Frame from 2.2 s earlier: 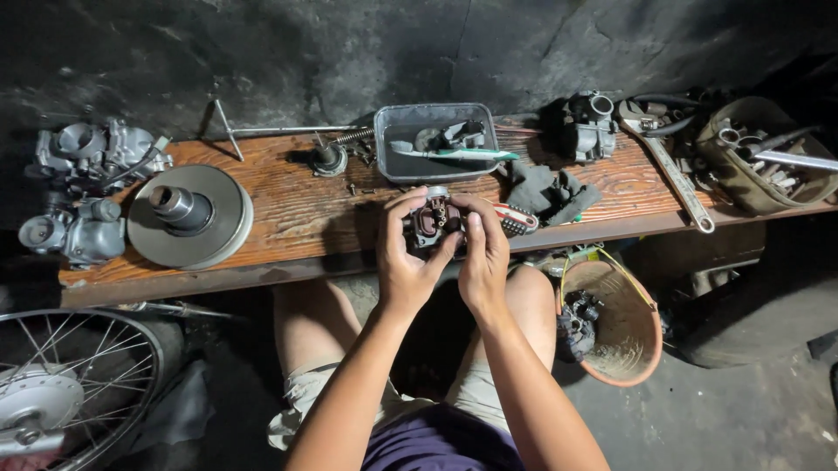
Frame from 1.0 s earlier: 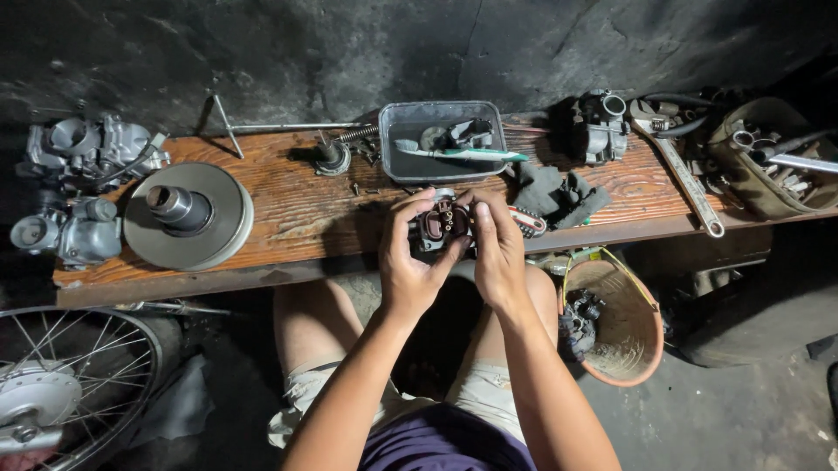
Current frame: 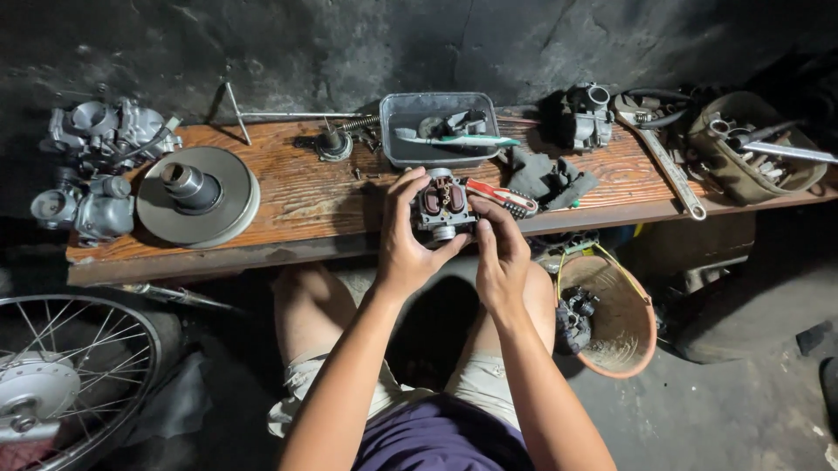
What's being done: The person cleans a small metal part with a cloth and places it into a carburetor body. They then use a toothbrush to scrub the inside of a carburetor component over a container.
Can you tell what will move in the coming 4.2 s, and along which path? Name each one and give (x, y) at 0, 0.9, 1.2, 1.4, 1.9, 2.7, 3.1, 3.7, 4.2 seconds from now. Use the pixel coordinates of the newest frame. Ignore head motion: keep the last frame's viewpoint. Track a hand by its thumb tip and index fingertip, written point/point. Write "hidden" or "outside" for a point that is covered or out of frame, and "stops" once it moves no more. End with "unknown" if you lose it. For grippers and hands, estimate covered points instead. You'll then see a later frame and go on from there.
carburetor body with brown floats: (443, 204) (436, 208) (344, 185) (331, 186) (341, 189) (348, 177) stops
green and white toothbrush: (460, 140) (460, 140) (460, 140) (460, 140) (460, 140) (460, 140) (456, 139) (480, 141) (490, 128)
small grey metal float bowl: (462, 124) (462, 124) (462, 124) (462, 124) (462, 124) (462, 124) (462, 124) (456, 100) (450, 73)
left hand: (469, 234)/(427, 180) (468, 245)/(422, 179) (387, 214)/(325, 160) (368, 207)/(307, 164) (378, 209)/(318, 164) (368, 220)/(320, 156) (367, 221)/(324, 167) (467, 126)/(463, 113) (460, 81)/(448, 79)
right hand: (484, 220)/(476, 203) (477, 227)/(475, 206) (468, 196)/(454, 175) (465, 191)/(449, 189) (453, 195)/(440, 199) (470, 137)/(474, 135) (475, 144)/(478, 135) (486, 142)/(484, 134) (510, 140)/(508, 123)

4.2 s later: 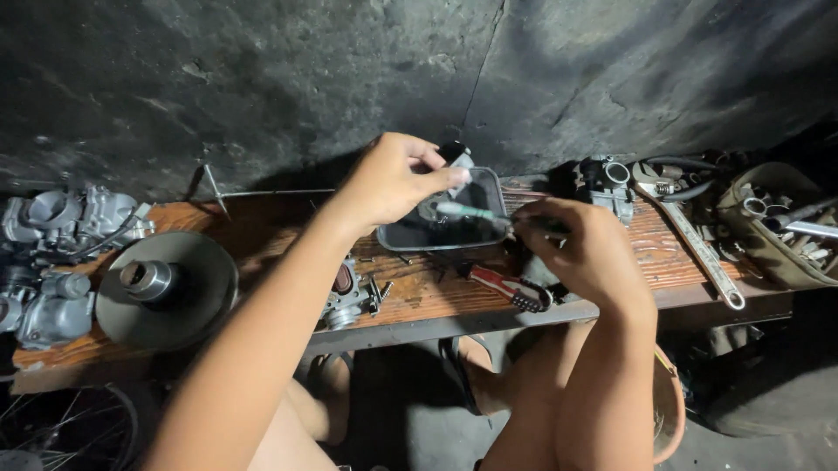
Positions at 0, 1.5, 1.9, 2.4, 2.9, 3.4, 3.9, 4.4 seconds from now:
green and white toothbrush: (498, 217) (501, 224) (516, 185) (493, 202) (501, 191) (507, 201) (495, 229) (490, 193)
small grey metal float bowl: (452, 165) (433, 177) (432, 179) (434, 182) (441, 187) (428, 182) (425, 179) (436, 184)
left hand: (462, 178)/(449, 170) (451, 191)/(414, 159) (461, 200)/(408, 158) (461, 200)/(418, 158) (466, 207)/(427, 162) (454, 200)/(409, 157) (454, 192)/(409, 159) (418, 173)/(417, 160)
right hand: (521, 238)/(518, 216) (512, 232)/(511, 223) (534, 209)/(526, 193) (508, 218)/(502, 204) (513, 207)/(510, 195) (524, 216)/(529, 202) (500, 239)/(502, 225) (504, 209)/(498, 192)

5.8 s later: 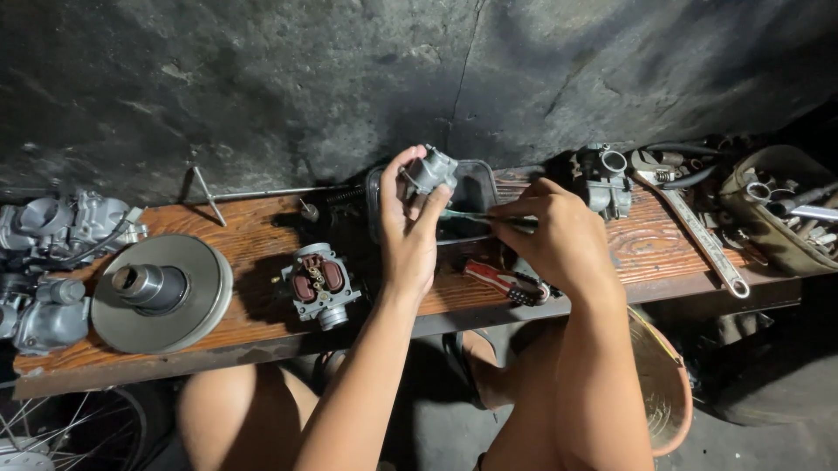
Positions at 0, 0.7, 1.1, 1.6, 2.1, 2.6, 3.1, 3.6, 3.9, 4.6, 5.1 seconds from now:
green and white toothbrush: (491, 217) (509, 173) (488, 191) (498, 184) (511, 166) (498, 202) (523, 173) (497, 184) (510, 175) (517, 162) (500, 179)
small grey metal float bowl: (431, 173) (432, 175) (437, 176) (443, 175) (441, 173) (430, 174) (439, 176) (442, 178) (442, 178) (449, 175) (443, 171)
left hand: (445, 185)/(412, 150) (440, 184)/(411, 156) (456, 196)/(409, 146) (464, 192)/(423, 154) (461, 189)/(421, 153) (442, 183)/(411, 155) (462, 190)/(416, 153) (464, 191)/(420, 156) (464, 192)/(419, 156) (457, 186)/(425, 158) (452, 185)/(422, 148)
right hand: (501, 228)/(495, 215) (526, 197)/(523, 179) (502, 207)/(503, 195) (510, 201)/(513, 194) (522, 188)/(523, 172) (520, 216)/(522, 206) (541, 190)/(545, 172) (509, 203)/(512, 193) (521, 195)/(525, 185) (527, 185)/(527, 166) (516, 197)/(521, 185)

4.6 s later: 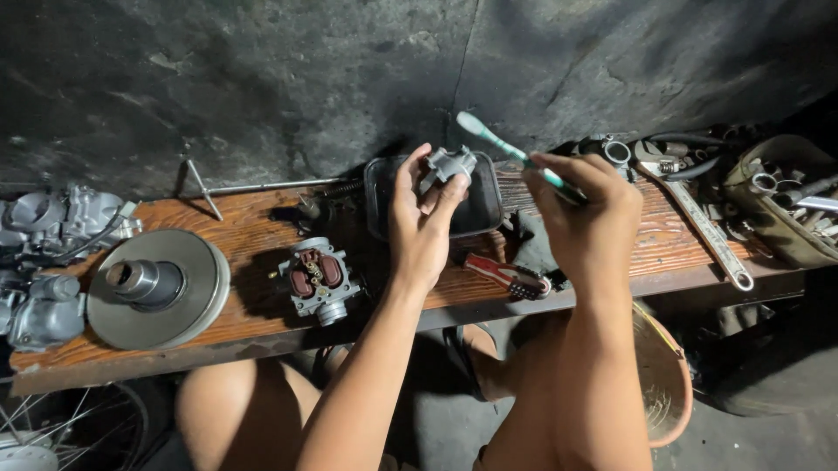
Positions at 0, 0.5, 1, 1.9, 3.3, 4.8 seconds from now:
green and white toothbrush: (519, 154) (501, 172) (496, 185) (518, 185) (502, 172) (520, 183)
left hand: (457, 179)/(424, 150) (452, 177)/(421, 139) (462, 185)/(421, 142) (457, 180)/(419, 143) (470, 195)/(427, 142) (471, 204)/(445, 146)
right hand: (529, 178)/(529, 158) (518, 190)/(523, 177) (509, 204)/(517, 191) (536, 199)/(538, 187) (511, 189)/(521, 183) (538, 203)/(541, 183)

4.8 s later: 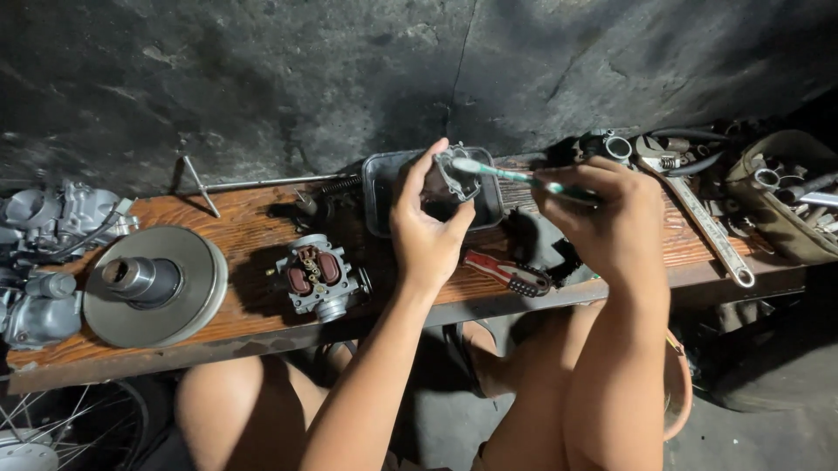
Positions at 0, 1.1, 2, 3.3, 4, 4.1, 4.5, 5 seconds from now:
green and white toothbrush: (520, 179) (513, 178) (508, 183) (507, 178) (501, 183) stops
left hand: (470, 201)/(444, 141) (448, 182)/(426, 134) (421, 162)/(445, 171) (423, 142)/(455, 173) (420, 159)/(440, 124) (426, 153)/(445, 121) (415, 156)/(436, 131) (426, 142)/(457, 159)
right hand: (538, 199)/(541, 179) (524, 190)/(524, 173) (521, 190)/(518, 178) (525, 189)/(524, 177) (511, 198)/(511, 184) (517, 189)/(513, 174) (519, 202)/(516, 188) (530, 188)/(523, 179)

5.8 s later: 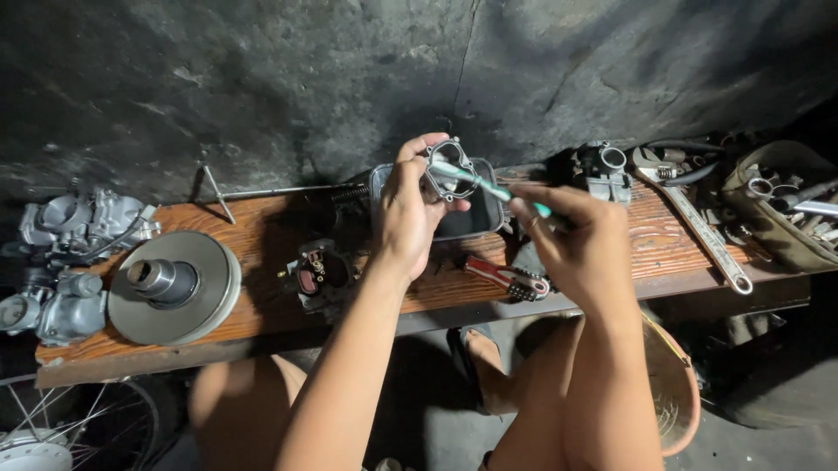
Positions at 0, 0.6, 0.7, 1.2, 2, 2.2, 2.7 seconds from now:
green and white toothbrush: (491, 187) (509, 189) (509, 197) (500, 189) (495, 191) (519, 189) (480, 199)
small grey metal float bowl: (449, 170) (456, 169) (454, 166) (438, 168) (427, 172) (414, 162) (426, 185)
left hand: (422, 158)/(445, 140) (432, 163)/(449, 138) (434, 157)/(448, 131) (424, 152)/(436, 134) (418, 155)/(431, 132) (423, 161)/(416, 122) (441, 215)/(436, 143)
right hand: (512, 204)/(508, 193) (528, 205)/(526, 195) (525, 213)/(524, 199) (520, 202)/(517, 186) (509, 211)/(518, 200) (533, 206)/(537, 193) (493, 210)/(493, 198)

